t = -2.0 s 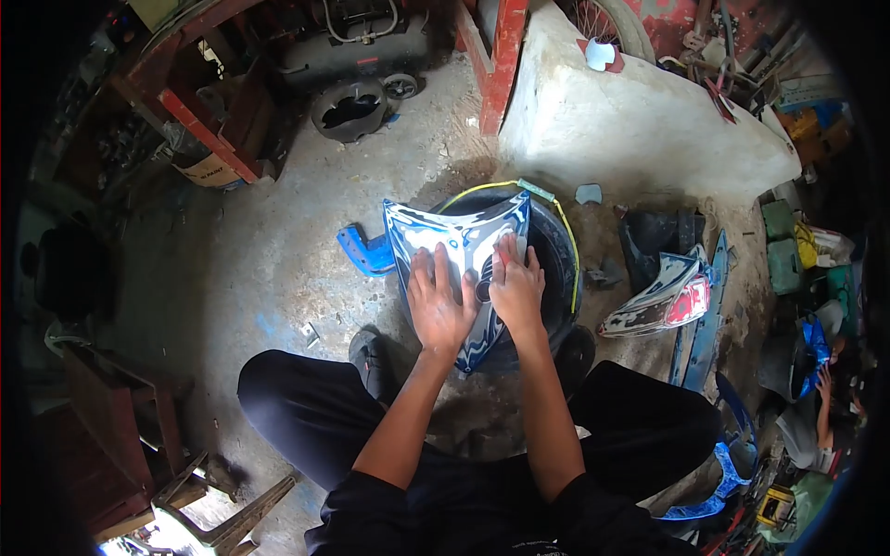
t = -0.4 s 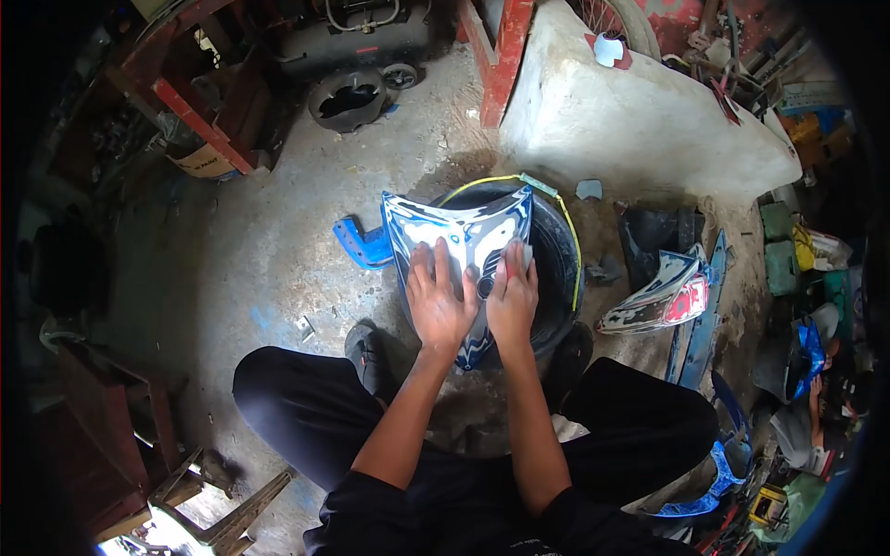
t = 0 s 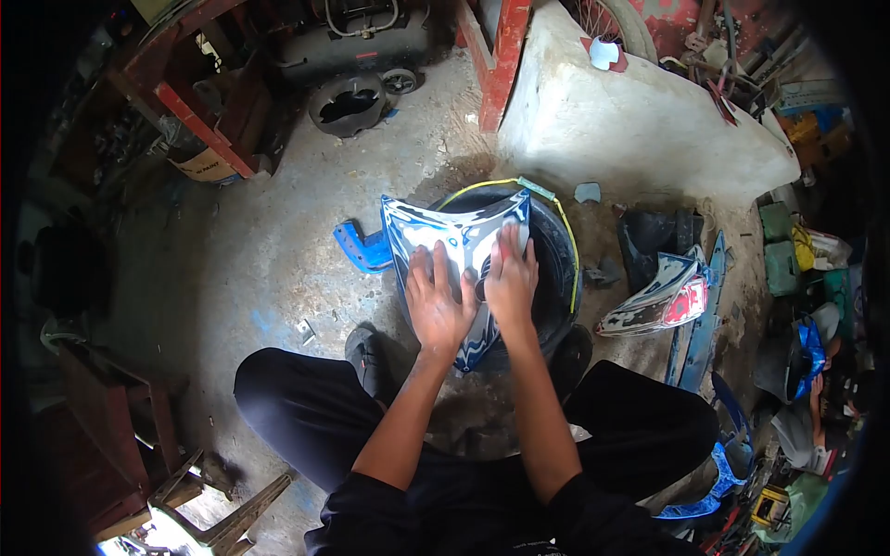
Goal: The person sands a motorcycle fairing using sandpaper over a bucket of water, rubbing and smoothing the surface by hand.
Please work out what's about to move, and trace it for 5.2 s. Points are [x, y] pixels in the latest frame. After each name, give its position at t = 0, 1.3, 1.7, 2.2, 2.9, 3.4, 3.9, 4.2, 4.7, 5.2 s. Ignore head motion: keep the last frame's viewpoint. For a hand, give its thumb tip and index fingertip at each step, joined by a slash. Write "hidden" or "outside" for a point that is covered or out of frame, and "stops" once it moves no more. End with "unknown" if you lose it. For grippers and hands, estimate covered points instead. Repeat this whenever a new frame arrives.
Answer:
sandpaper on a red sanding block: [506, 243] [486, 266] [479, 276] [481, 276] [490, 245] [488, 250] [489, 273] [503, 227] [504, 222] [510, 236]
left hand: [465, 274]/[438, 244] [448, 273]/[438, 251] stops
right hand: [492, 247]/[504, 226] [475, 271]/[484, 248] [464, 292]/[475, 265] [467, 291]/[476, 264] [479, 255]/[489, 230] [478, 260]/[489, 234] [476, 284]/[487, 257] [489, 239]/[499, 216] [491, 235]/[503, 210] [497, 247]/[508, 223]

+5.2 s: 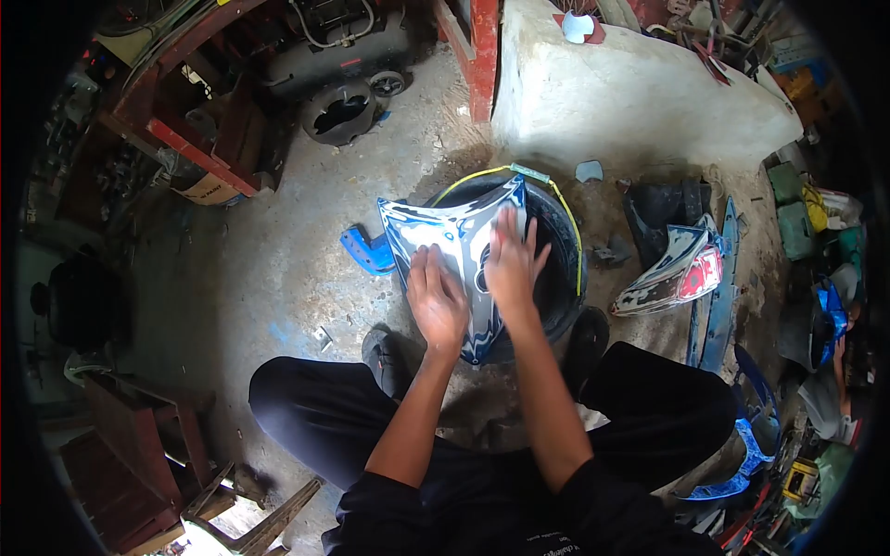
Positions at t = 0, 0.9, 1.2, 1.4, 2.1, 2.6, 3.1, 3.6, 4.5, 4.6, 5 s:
sandpaper on a red sanding block: [506, 224] [505, 249] [508, 218] [511, 199] [514, 230] [505, 245] [499, 237] [513, 217] [519, 224] [523, 205] [521, 223]
right hand: [494, 236]/[504, 211] [496, 264]/[498, 237] [497, 230]/[502, 205] [501, 214]/[505, 191] [500, 245]/[506, 220] [494, 260]/[498, 232] [488, 255]/[493, 227] [500, 232]/[509, 206] [508, 230]/[516, 208] [512, 214]/[521, 194] [512, 230]/[518, 209]

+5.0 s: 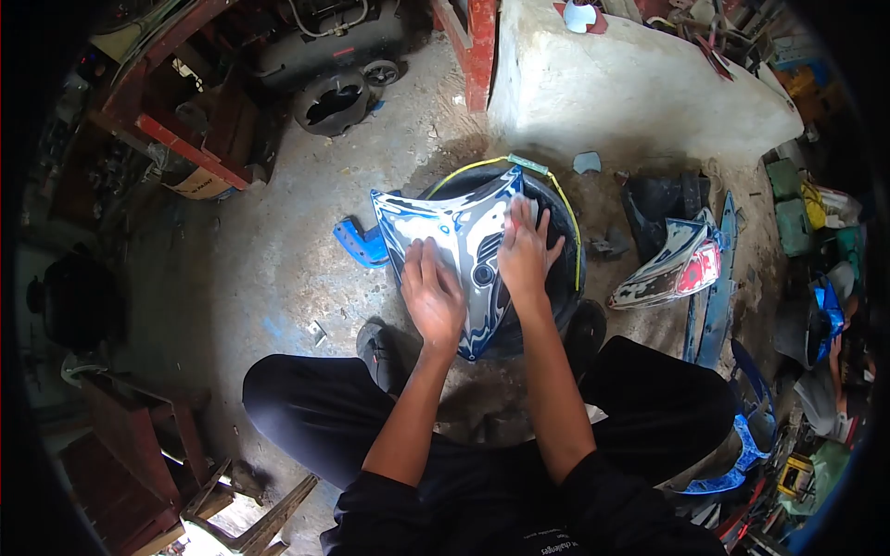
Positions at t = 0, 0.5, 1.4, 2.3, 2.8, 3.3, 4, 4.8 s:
right hand: [509, 223]/[515, 202] [505, 218]/[511, 198] [501, 229]/[506, 206] [507, 227]/[513, 206] [505, 215]/[512, 197] [507, 224]/[515, 203] [508, 210]/[516, 191] [507, 205]/[512, 190]

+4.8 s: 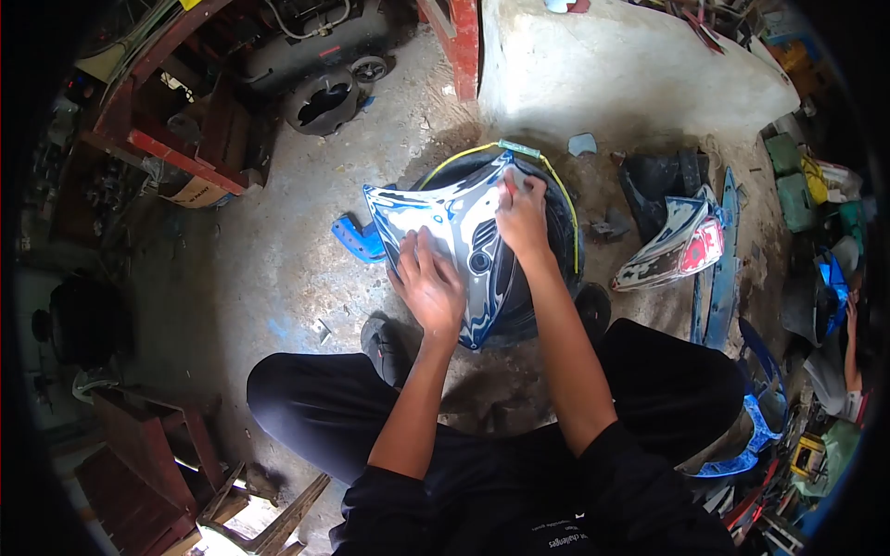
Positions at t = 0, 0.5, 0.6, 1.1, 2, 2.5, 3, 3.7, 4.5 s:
sandpaper on a red sanding block: [512, 186] [516, 174] [515, 182] [517, 188] [513, 182] [515, 171] [513, 163] [512, 183] [512, 184]
right hand: [500, 190]/[504, 175] [502, 180]/[507, 174] [504, 188]/[507, 180] [508, 189]/[514, 201] [502, 184]/[512, 193] [504, 175]/[512, 189] [504, 168]/[512, 189] [500, 184]/[511, 195] [498, 183]/[513, 193]

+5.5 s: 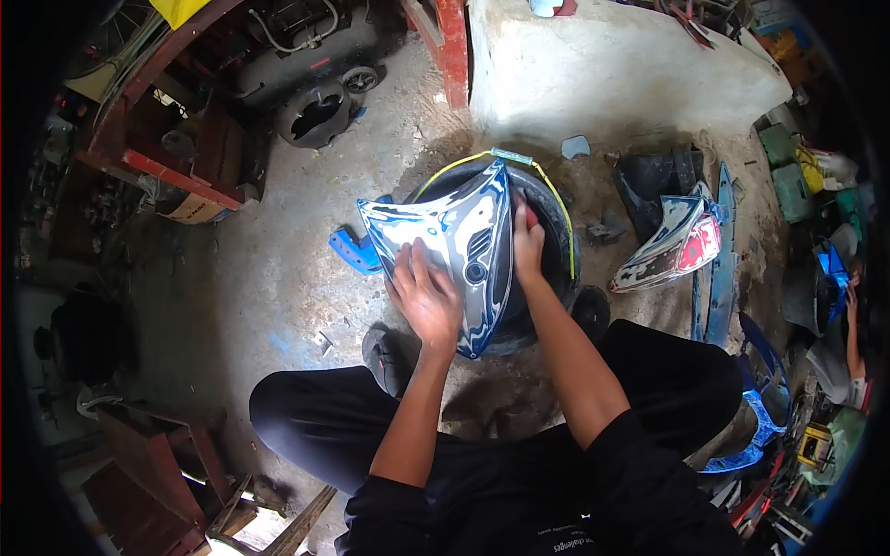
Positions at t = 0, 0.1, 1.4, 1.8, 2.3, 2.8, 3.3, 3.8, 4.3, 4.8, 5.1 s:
sandpaper on a red sanding block: [524, 211] [522, 208] [494, 173] [487, 212] [495, 195] [489, 175] [503, 180] [499, 181] [499, 185] [503, 186] [502, 213]
left hand: [432, 269]/[416, 241] [433, 268]/[416, 239] [434, 269]/[416, 241] [434, 268]/[418, 240] [434, 269]/[418, 240] [434, 269]/[419, 240] [434, 269]/[419, 240] [434, 270]/[419, 240] [435, 269]/[419, 241] [463, 263]/[422, 233] [465, 264]/[422, 235]
right hand: [522, 207]/[517, 205] [506, 229]/[508, 229] [481, 185]/[491, 161] [480, 230]/[486, 200] [484, 212]/[491, 186] [482, 193]/[484, 167] [495, 193]/[505, 176] [493, 205]/[496, 190] [496, 200]/[503, 214] [498, 201]/[504, 220] [498, 221]/[504, 226]

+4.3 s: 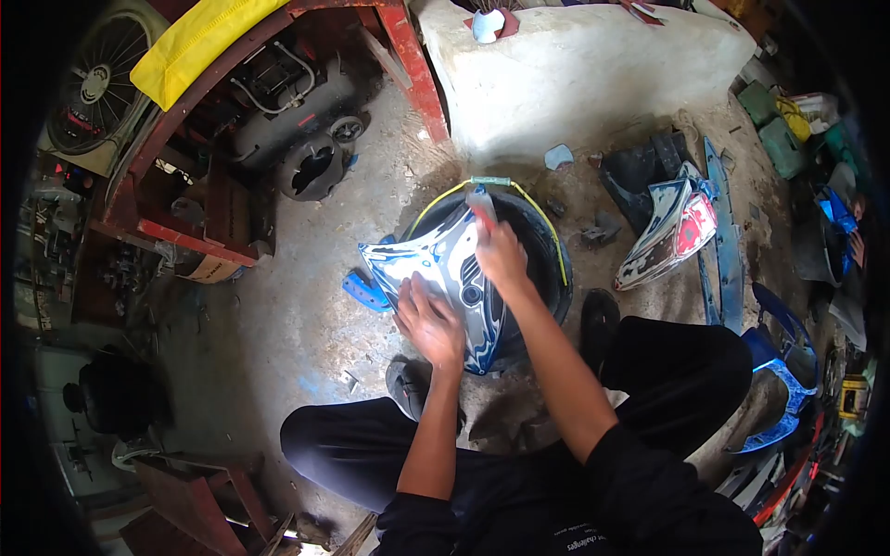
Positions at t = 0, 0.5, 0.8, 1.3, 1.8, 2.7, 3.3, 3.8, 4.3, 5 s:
sandpaper on a red sanding block: [481, 210] [485, 210] [488, 235] [490, 257] [490, 306] [490, 253] [491, 260] [490, 263] [490, 262] [490, 316]
left hand: [433, 297]/[414, 274] [458, 288]/[417, 267] stops
right hand: [480, 224]/[491, 236] [482, 226]/[493, 242] [484, 243]/[493, 247] [486, 261]/[494, 262] [482, 310]/[505, 294] [486, 267]/[496, 250] [485, 280]/[489, 259] [485, 281]/[490, 257] [486, 280]/[489, 256] [485, 326]/[486, 299]

